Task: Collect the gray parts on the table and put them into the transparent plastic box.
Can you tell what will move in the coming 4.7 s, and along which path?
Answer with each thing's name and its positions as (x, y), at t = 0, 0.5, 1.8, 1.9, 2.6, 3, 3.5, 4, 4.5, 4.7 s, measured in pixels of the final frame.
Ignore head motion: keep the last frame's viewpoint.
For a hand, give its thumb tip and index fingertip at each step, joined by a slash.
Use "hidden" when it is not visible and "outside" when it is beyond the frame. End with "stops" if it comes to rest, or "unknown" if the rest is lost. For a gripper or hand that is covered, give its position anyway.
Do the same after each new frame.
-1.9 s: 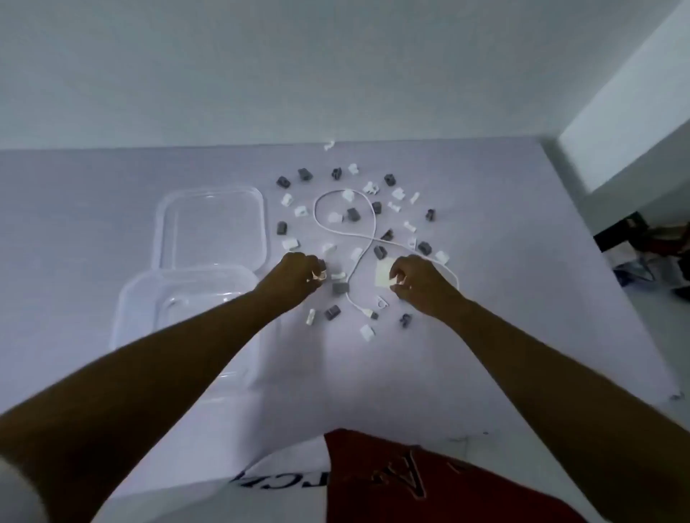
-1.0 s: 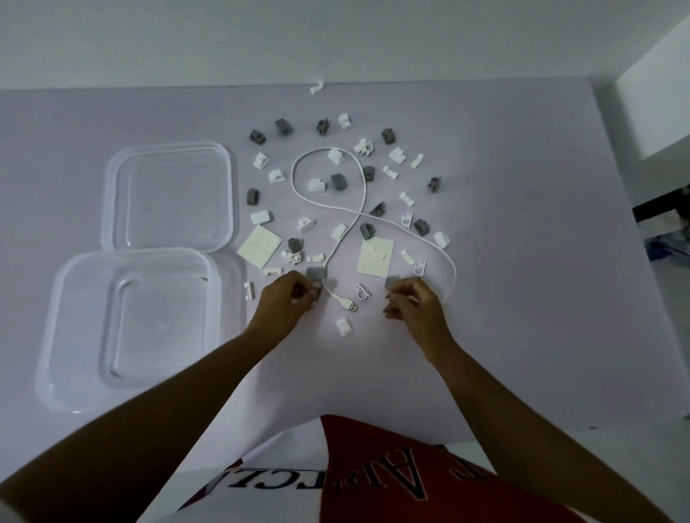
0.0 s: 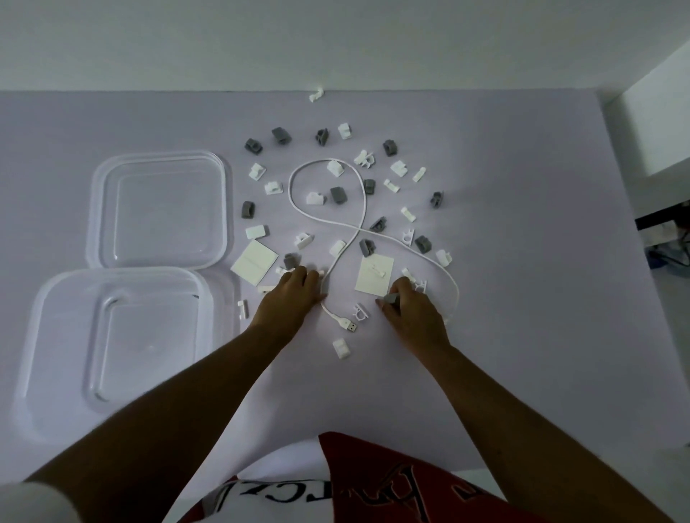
gray clip: (248, 209) (248, 209) (250, 210) (250, 210) hidden hidden (302, 195) hidden hidden hidden
gray clip: (378, 225) (378, 225) (378, 225) (378, 225) (378, 223) (379, 222) (429, 219) hidden hidden hidden
left hand: (319, 293)/(313, 280) (269, 232)/(273, 255) (255, 183)/(254, 205) (253, 184)/(240, 201) (254, 195)/(239, 197) (264, 202)/(246, 205) (309, 170)/(312, 176) (349, 184)/(334, 174) (351, 199)/(338, 179) (345, 197)/(335, 186)
right hand: (377, 294)/(390, 296) (371, 232)/(378, 249) (374, 195)/(383, 201) (375, 204)/(393, 201) (370, 216)/(381, 212) (372, 216)/(385, 211) (425, 199)/(425, 208) (420, 234)/(437, 233) (425, 238)/(439, 234) (425, 240)/(438, 235)

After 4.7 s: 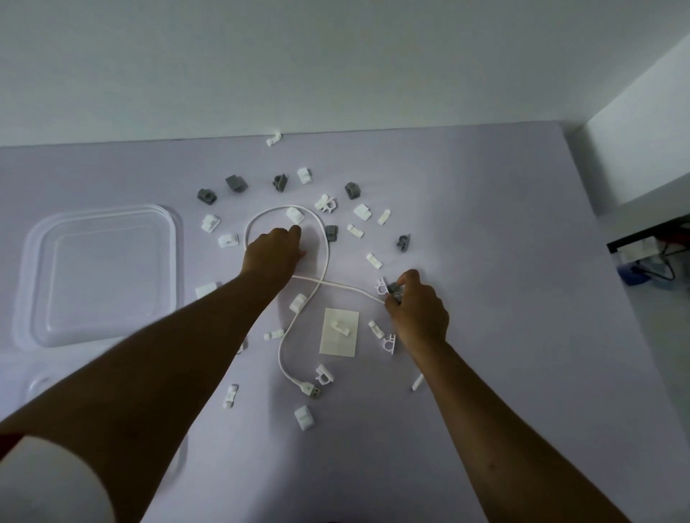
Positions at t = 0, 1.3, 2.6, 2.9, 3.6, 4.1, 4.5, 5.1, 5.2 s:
left hand: (303, 247)/(292, 235) (274, 266)/(272, 251) (212, 280)/(210, 276) (67, 404)/(70, 400) (80, 518)/(109, 466) (47, 509)/(87, 479) (62, 498)/(90, 471) (73, 311)/(86, 301) (114, 262)/(124, 255)
right hand: (389, 291)/(403, 284) (381, 294)/(392, 299) (279, 325)/(296, 333) (130, 374)/(161, 369) (80, 465)/(77, 448) (104, 498)/(94, 481) (110, 470)/(91, 461) (189, 290)/(187, 291) (225, 251)/(220, 254)

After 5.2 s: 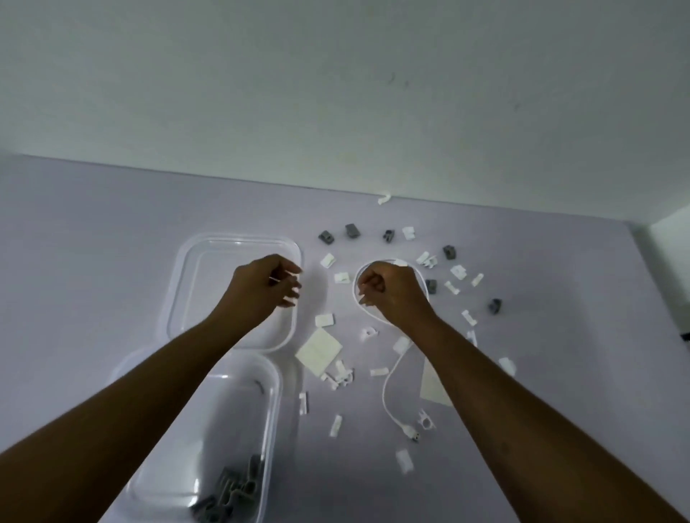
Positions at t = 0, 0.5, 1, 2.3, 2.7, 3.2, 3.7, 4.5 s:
gray clip: (351, 231) (351, 231) (351, 231) (389, 230) hidden hidden hidden hidden
gray clip: (450, 252) (450, 252) (450, 252) (485, 254) hidden hidden hidden hidden
gray clip: (431, 286) (431, 286) (431, 286) (431, 286) (431, 286) (430, 274) (428, 263) hidden
left hand: (290, 280)/(296, 275) (337, 233)/(331, 224) (337, 226)/(337, 226) (397, 205)/(402, 221) (454, 270)/(435, 255) (438, 275)/(436, 258) (435, 260)/(436, 269) (354, 291)/(358, 299)
right hand: (367, 286)/(363, 287) (388, 238)/(387, 224) (395, 231)/(392, 229) (485, 244)/(485, 249) (511, 274)/(523, 285) (492, 295)/(499, 299) (508, 291)/(502, 295) (423, 324)/(403, 332)

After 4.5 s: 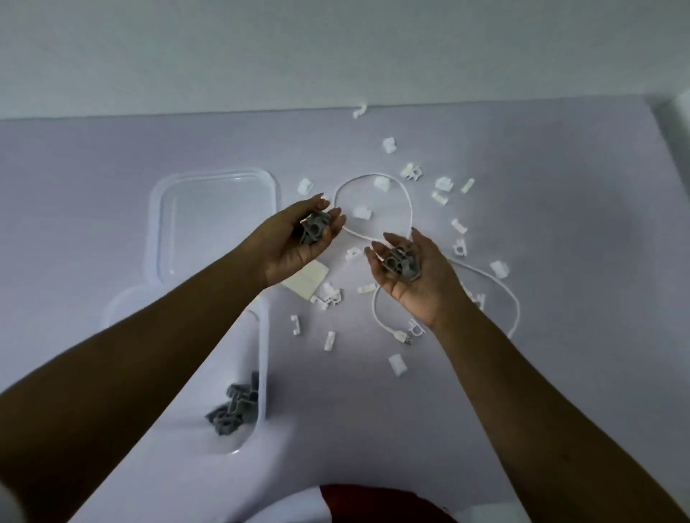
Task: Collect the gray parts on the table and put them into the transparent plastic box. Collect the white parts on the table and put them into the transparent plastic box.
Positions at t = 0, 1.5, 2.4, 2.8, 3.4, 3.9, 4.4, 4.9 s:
white clip: (353, 253) (353, 253) (353, 253) (353, 253) (365, 242) (377, 232) hidden hidden
white clip: (460, 247) (460, 247) (460, 247) (460, 247) (460, 247) (460, 247) (460, 247) (414, 242)
white clip: (332, 297) (332, 297) (335, 296) (340, 284) hidden hidden hidden hidden
left hand: (315, 206)/(319, 214) (198, 398)/(202, 385) (343, 300)/(338, 276) (343, 281)/(346, 277) (375, 256)/(356, 237) (377, 225)/(379, 238) (485, 223)/(452, 226) (478, 227)/(453, 222)
right hand: (394, 232)/(372, 243) (234, 383)/(228, 377) (410, 335)/(405, 314) (422, 326)/(419, 317) (479, 287)/(494, 281) (486, 288)/(483, 291) (511, 249)/(524, 265) (496, 253)/(511, 259)

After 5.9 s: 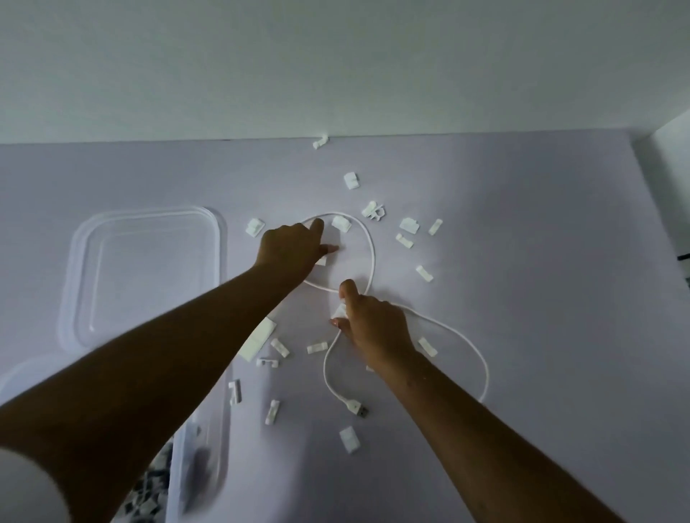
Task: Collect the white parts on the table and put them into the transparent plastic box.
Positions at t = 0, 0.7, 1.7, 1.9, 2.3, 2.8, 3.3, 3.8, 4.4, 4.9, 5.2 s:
white clip: (271, 245) (271, 245) (271, 245) (271, 245) (271, 245) (271, 245) (271, 245) (272, 245) (340, 227) hidden hidden
left hand: (337, 240)/(315, 220) (307, 219)/(302, 240) (69, 440)/(87, 432) (95, 423)/(117, 415) (102, 414)/(134, 408) (91, 404)/(119, 396) (213, 284)/(212, 273) (255, 284)/(251, 268) (251, 189)/(245, 205) (264, 227)/(259, 217) (268, 233)/(264, 222)
right hand: (332, 310)/(343, 281) (334, 299)/(348, 294) (163, 393)/(153, 403) (109, 421)/(110, 419) (159, 399)/(150, 384) (168, 353)/(170, 348) (288, 278)/(283, 278) (267, 245)/(268, 227) (336, 206)/(330, 206) (322, 219)/(338, 199) (322, 216)/(334, 203)

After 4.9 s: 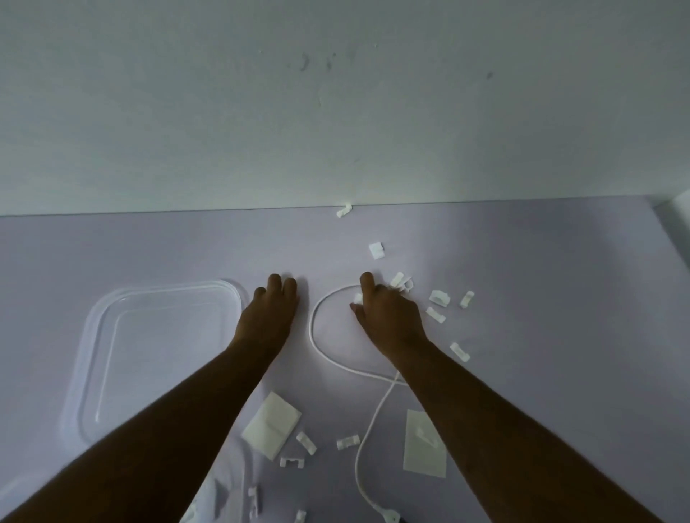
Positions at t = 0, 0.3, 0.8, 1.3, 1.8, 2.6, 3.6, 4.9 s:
white clip: (405, 285) (405, 285) (405, 285) (385, 273) (364, 261) hidden hidden hidden
white clip: (440, 298) (440, 298) (440, 298) (440, 298) (462, 284) hidden hidden hidden
left hand: (289, 302)/(284, 291) (293, 308)/(290, 298) (381, 247)/(379, 275) (425, 279)/(409, 261) (376, 235)/(383, 245) (376, 240)/(373, 257) (392, 245)/(371, 257) outside
right hand: (352, 296)/(367, 274) (351, 293)/(363, 278) (473, 292)/(480, 306) (448, 298)/(460, 286) (467, 282)/(468, 289) (476, 286)/(476, 304) (505, 319)/(504, 339) outside

